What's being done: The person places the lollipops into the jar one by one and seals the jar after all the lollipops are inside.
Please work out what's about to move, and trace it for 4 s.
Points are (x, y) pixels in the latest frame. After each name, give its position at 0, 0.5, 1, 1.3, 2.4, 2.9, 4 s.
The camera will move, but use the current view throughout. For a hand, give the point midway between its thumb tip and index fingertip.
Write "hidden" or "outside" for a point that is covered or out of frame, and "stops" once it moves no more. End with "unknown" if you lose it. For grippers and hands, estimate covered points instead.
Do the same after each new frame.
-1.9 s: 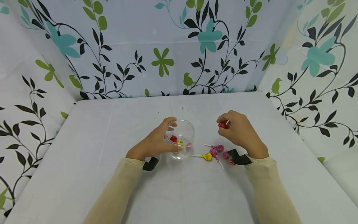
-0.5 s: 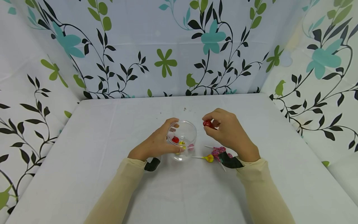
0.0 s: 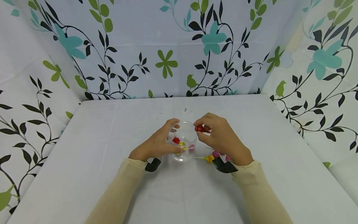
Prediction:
red lollipop: (200, 129) (194, 130) (189, 132) (189, 141) stops
right hand: (192, 130) (187, 131) (185, 132) (188, 129) (212, 131) (216, 144) (214, 135)

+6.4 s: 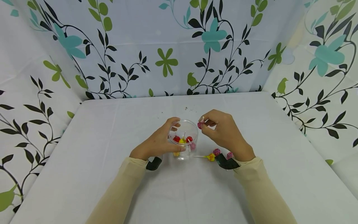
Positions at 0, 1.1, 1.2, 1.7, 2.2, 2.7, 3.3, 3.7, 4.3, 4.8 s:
pink lollipop: (200, 125) (189, 153) stops
pink lollipop: (217, 152) (217, 152) (217, 152) (217, 152) (217, 152) (217, 152) (216, 152) (215, 151) (217, 138) (215, 128)
right hand: (198, 124) (194, 123) (194, 123) (201, 120) (213, 127) (214, 143) (211, 153) (212, 151) (214, 139) (210, 129)

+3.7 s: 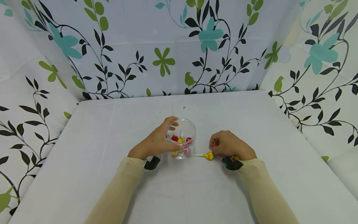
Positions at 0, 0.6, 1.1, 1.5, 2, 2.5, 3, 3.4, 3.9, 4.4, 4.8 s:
pink lollipop: (213, 149) (215, 136) (212, 126) (206, 122) (201, 122) (194, 124) (191, 126) (186, 140) stops
right hand: (209, 150) (211, 138) (208, 128) (201, 124) (196, 122) (189, 125) (185, 127) (185, 125) (190, 124) (196, 127) (201, 141)

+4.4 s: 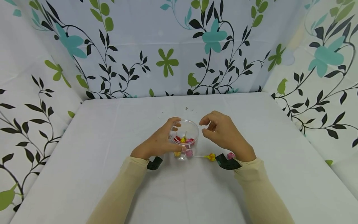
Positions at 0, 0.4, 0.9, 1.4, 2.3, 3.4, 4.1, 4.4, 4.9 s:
yellow lollipop: (211, 157) (211, 157) (210, 157) (211, 156) (217, 141) (215, 126) (209, 125) (206, 126) (200, 128)
right hand: (199, 128) (204, 142) (207, 156) (209, 156) (212, 142) (208, 126) (201, 125) (198, 126) (193, 128)

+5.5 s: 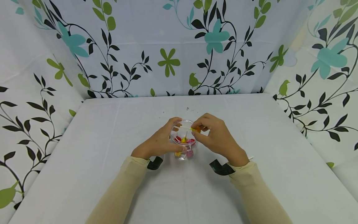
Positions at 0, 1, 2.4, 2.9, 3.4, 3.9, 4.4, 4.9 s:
yellow lollipop: (196, 130) (193, 147) stops
pink and red lollipop: (232, 157) (232, 157) (232, 157) (232, 155) (230, 148) (226, 139) (218, 130) (210, 124)
right hand: (189, 131) (190, 130) (226, 152) (228, 158) (225, 149) (220, 140) (213, 130) (205, 125)

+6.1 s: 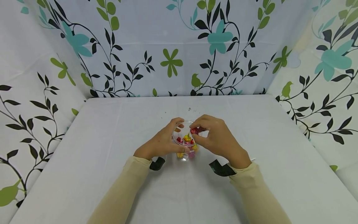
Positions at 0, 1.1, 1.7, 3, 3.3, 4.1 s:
pink and red lollipop: (195, 131) (181, 141) stops
yellow and red lollipop: (242, 164) (242, 164) (242, 164) (245, 162) (243, 159) (240, 147)
right hand: (189, 132) (191, 129) (219, 136) (240, 163) (238, 161) (235, 147)

